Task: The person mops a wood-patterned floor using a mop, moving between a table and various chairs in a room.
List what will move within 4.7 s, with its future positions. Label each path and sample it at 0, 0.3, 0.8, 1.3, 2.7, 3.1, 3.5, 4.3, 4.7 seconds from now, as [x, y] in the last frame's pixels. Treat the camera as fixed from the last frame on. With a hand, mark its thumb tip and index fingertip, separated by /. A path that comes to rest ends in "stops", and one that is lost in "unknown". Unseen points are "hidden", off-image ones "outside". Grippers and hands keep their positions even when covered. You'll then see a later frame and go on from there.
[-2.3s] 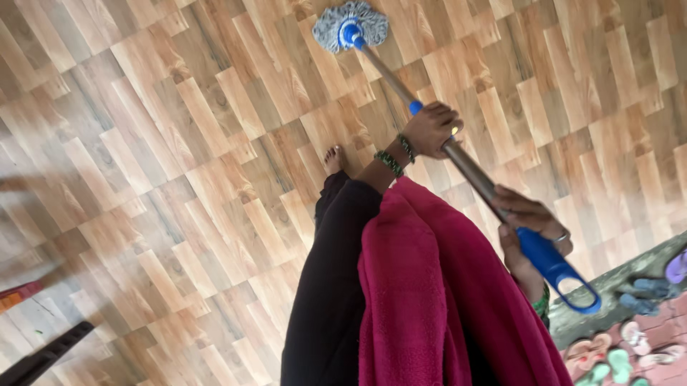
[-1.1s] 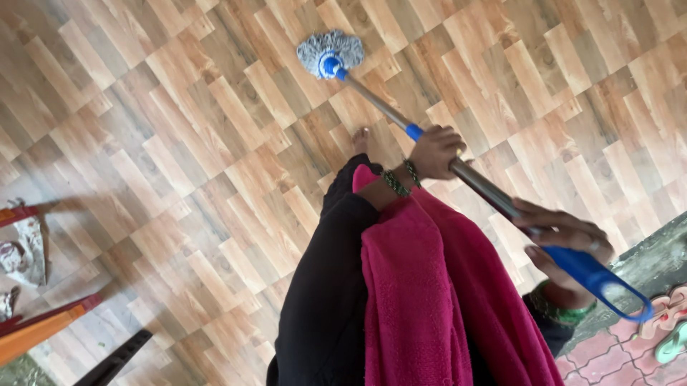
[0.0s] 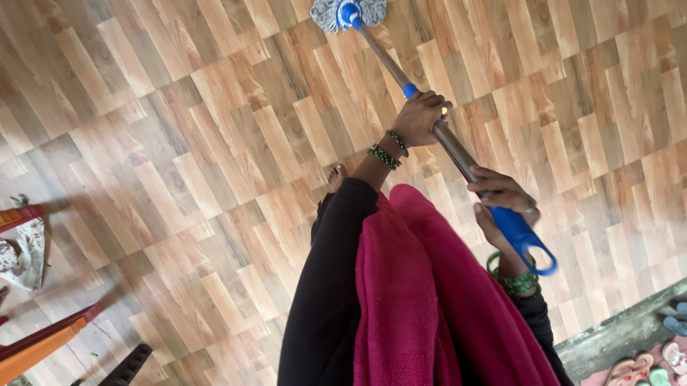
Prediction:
string mop with steel and blue handle: [411, 93] [392, 88] [412, 156] [405, 171] outside outside outside outside outside
left hand: [439, 128]/[443, 117] [409, 121]/[414, 113] [446, 180]/[439, 168] [437, 191]/[437, 183] [387, 25]/[389, 11] outside outside outside outside
right hand: [471, 201]/[487, 202] [415, 200]/[427, 193] [493, 300]/[504, 276] [537, 385]/[520, 352] [433, 97]/[432, 82] outside outside outside outside

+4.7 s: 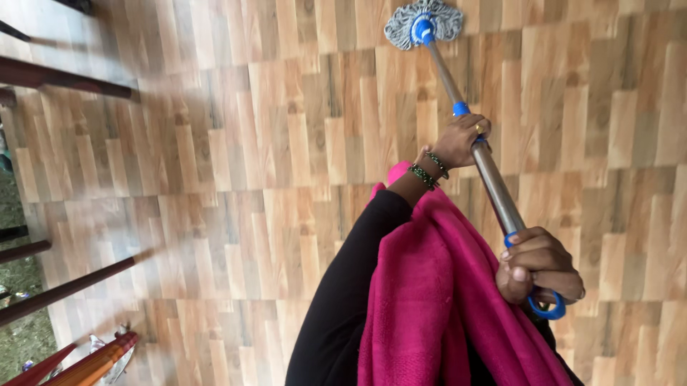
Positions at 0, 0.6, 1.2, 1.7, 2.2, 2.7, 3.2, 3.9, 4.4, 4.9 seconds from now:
string mop with steel and blue handle: [462, 110] [465, 108] [450, 76] [476, 79] outside [474, 16] [482, 159] [464, 26] outside outside
left hand: [489, 145]/[485, 132] [498, 149]/[487, 134] [491, 125]/[486, 109] [511, 129]/[505, 113] [511, 49]/[510, 27] [499, 79]/[491, 63] [503, 185]/[500, 174] [491, 87]/[491, 65] outside outside
right hand: [526, 263]/[544, 270] [556, 288]/[578, 295] [539, 240]/[577, 245] [545, 275]/[580, 276] [588, 109]/[625, 105] [572, 170]/[593, 174] [584, 351]/[602, 361] [540, 170]/[573, 183] outside outside

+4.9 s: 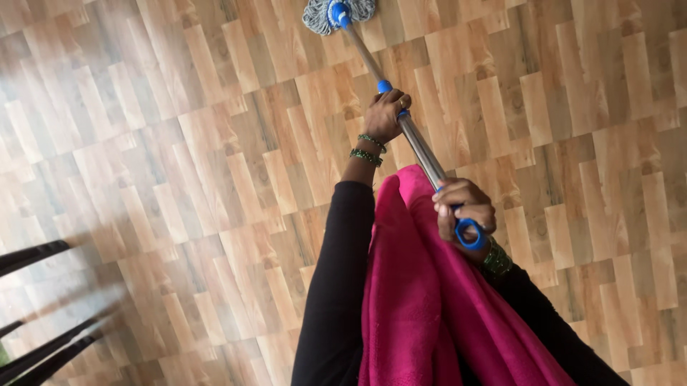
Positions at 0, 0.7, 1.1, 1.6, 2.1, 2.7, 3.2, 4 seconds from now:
string mop with steel and blue handle: [384, 87] [346, 244] [295, 271] [273, 213] [286, 246] outside outside [204, 308]
left hand: [409, 112]/[410, 103] [391, 275]/[384, 263] [353, 281]/[345, 274] [335, 216]/[329, 202] [328, 234]/[324, 227] outside/[386, 375] outside [268, 285]/[261, 277]

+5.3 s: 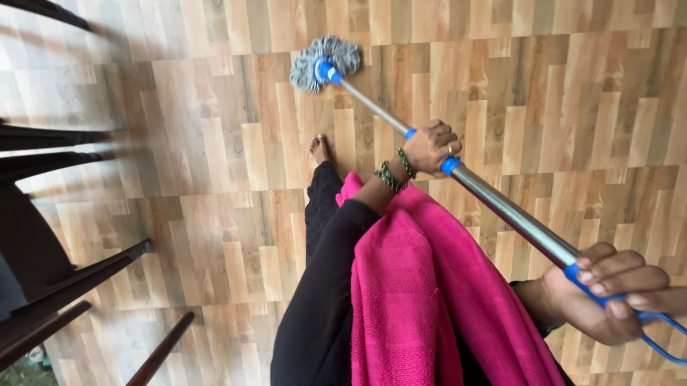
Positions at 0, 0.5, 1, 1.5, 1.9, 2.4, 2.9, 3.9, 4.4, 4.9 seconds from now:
string mop with steel and blue handle: [411, 134] outside outside [334, 132] [354, 218] [300, 170] [202, 81] [311, 270] [254, 237] [181, 168]
left hand: [455, 165]/[453, 151] [368, 54]/[369, 29] [325, 29]/[328, 13] [378, 146]/[376, 130] [403, 229]/[400, 217] [357, 190]/[354, 172] [280, 102]/[270, 90] [366, 256]/[358, 247] [319, 233]/[311, 225] [234, 155]/[223, 139]
right hand: [627, 301]/[635, 292] [410, 104]/[428, 104] [338, 96]/[348, 93] [467, 287]/[460, 259] outside/[543, 381] [445, 328]/[454, 323] [268, 196]/[284, 187] outside outside/[394, 385] [199, 277]/[208, 272]

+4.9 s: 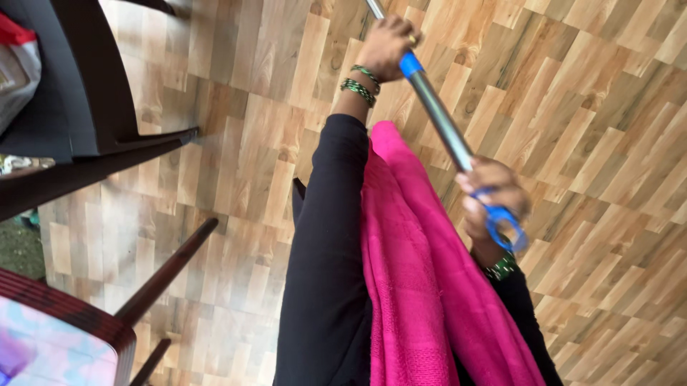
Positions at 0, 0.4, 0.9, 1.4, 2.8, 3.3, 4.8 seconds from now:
string mop with steel and blue handle: [409, 63] [377, 68] [418, 201] [448, 273] [369, 126] [371, 300] [269, 54]
left hand: [417, 70]/[419, 47] [374, 55]/[381, 47] [434, 199]/[436, 186] [474, 294]/[475, 281] [392, 137]/[396, 128] [410, 308]/[408, 299] [321, 91]/[319, 82]
right hand: [466, 199]/[482, 198] [393, 194]/[407, 197] outside/[500, 366] outside [425, 278]/[431, 276] outside [305, 199]/[313, 201]

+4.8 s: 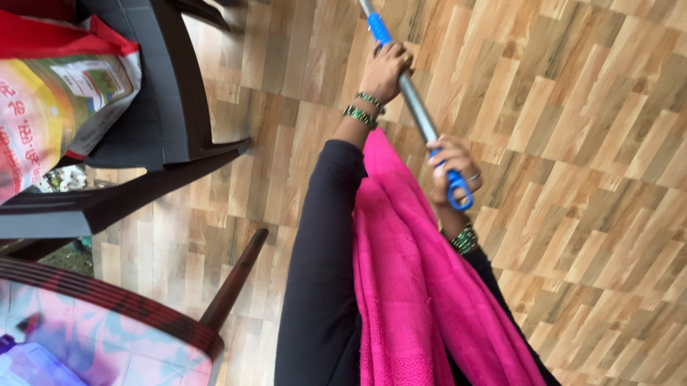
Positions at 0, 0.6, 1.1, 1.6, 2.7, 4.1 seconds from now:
string mop with steel and blue handle: [380, 31] [417, 210] [445, 307] [421, 273] [353, 144] [337, 306]
left hand: [409, 72]/[408, 63] [462, 212]/[450, 205] [482, 305]/[475, 300] [469, 283]/[458, 278] [393, 155]/[389, 146] [390, 301]/[382, 299]
right hand: [438, 166]/[444, 169] [520, 347]/[525, 348] outside outside [416, 266]/[418, 263] outside

